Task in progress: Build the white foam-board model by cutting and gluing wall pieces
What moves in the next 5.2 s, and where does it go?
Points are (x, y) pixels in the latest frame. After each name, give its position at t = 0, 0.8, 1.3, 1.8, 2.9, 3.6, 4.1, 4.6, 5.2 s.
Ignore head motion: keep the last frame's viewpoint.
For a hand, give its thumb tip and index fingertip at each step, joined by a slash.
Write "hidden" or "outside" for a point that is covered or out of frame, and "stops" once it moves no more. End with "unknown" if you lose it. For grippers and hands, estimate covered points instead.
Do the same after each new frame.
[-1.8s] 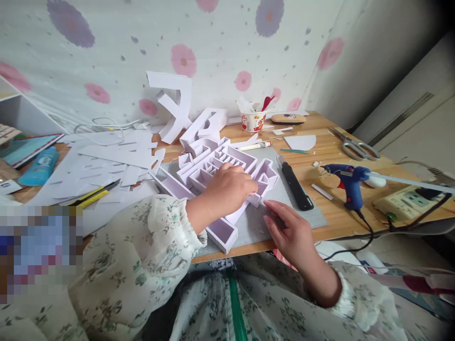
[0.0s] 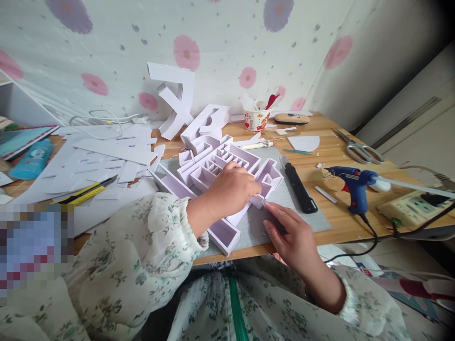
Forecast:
right hand: (268, 222)/(262, 205) (263, 225)/(263, 200) (264, 225)/(261, 204) (270, 223)/(263, 204) (265, 208)/(264, 215) (263, 209)/(260, 217) (274, 209)/(267, 213) (267, 209)/(262, 216) (296, 190)/(296, 176)

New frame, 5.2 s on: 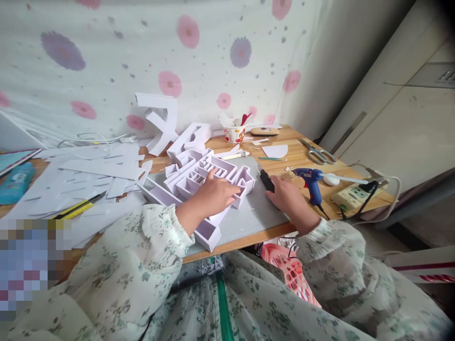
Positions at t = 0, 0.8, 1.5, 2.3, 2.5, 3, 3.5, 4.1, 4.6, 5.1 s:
black utility knife: (269, 185) (284, 220) (276, 219) (273, 219) (275, 218) (274, 219) (274, 221) (274, 225) (278, 226) (292, 227)
left hand: (232, 198)/(237, 196) (234, 194)/(235, 198) (232, 193)/(235, 199) (232, 194)/(236, 199) (234, 194)/(236, 199) (234, 195)/(236, 199) (234, 194)/(236, 199) (224, 183)/(232, 181) (172, 229)/(179, 223) (164, 238)/(168, 226)
right hand: (269, 191)/(268, 179) (284, 228)/(277, 211) (278, 223)/(271, 211) (275, 223)/(270, 212) (276, 223)/(269, 211) (276, 223)/(271, 213) (274, 225)/(268, 215) (275, 230)/(268, 217) (280, 233)/(267, 222) (289, 232)/(276, 220)

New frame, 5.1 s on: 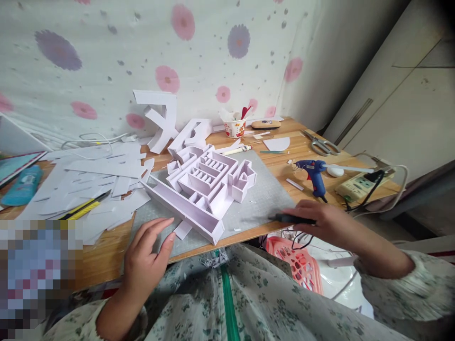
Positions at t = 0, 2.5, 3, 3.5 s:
black utility knife: (295, 219) (282, 174) stops
left hand: (169, 232)/(172, 220) (169, 285)/(167, 291) (156, 301)/(154, 309) (184, 281)/(183, 289)
right hand: (293, 224)/(279, 212) (263, 195)/(264, 186) (278, 201)/(273, 186) (389, 219)/(388, 214)

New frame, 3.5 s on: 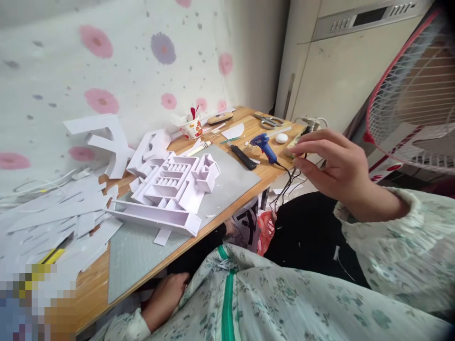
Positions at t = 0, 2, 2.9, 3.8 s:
left hand: (185, 286)/(185, 294) (168, 276)/(175, 281) (152, 206)/(157, 203) (152, 202)/(156, 199)
right hand: (294, 158)/(289, 155) (242, 184)/(235, 186) (211, 185)/(209, 187) (213, 178)/(207, 179)

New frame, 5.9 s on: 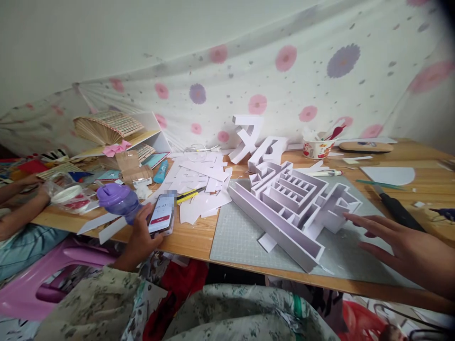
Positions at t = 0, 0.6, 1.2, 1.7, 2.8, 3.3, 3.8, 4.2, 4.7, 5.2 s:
blue hot glue gun: (449, 218) (449, 218) outside outside hidden (401, 269) (394, 269) (401, 268) (399, 269) (395, 271)
right hand: (359, 241)/(342, 217) (450, 253)/(440, 257) outside (439, 265)/(425, 252) unknown

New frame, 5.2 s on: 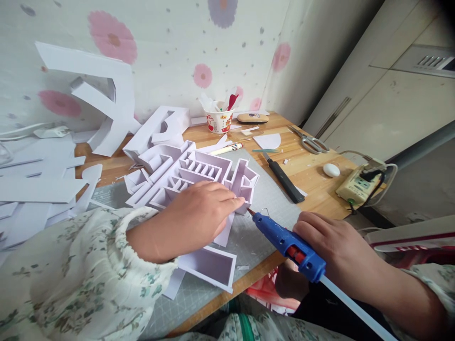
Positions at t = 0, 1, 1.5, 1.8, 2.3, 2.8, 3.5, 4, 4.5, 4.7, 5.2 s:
blue hot glue gun: (288, 245) (281, 237) (303, 203) (312, 188) (326, 165) (316, 168) (298, 171) (295, 173) (307, 145) (307, 147) (311, 147)
right hand: (295, 240)/(299, 247) (293, 242)/(288, 245) unknown

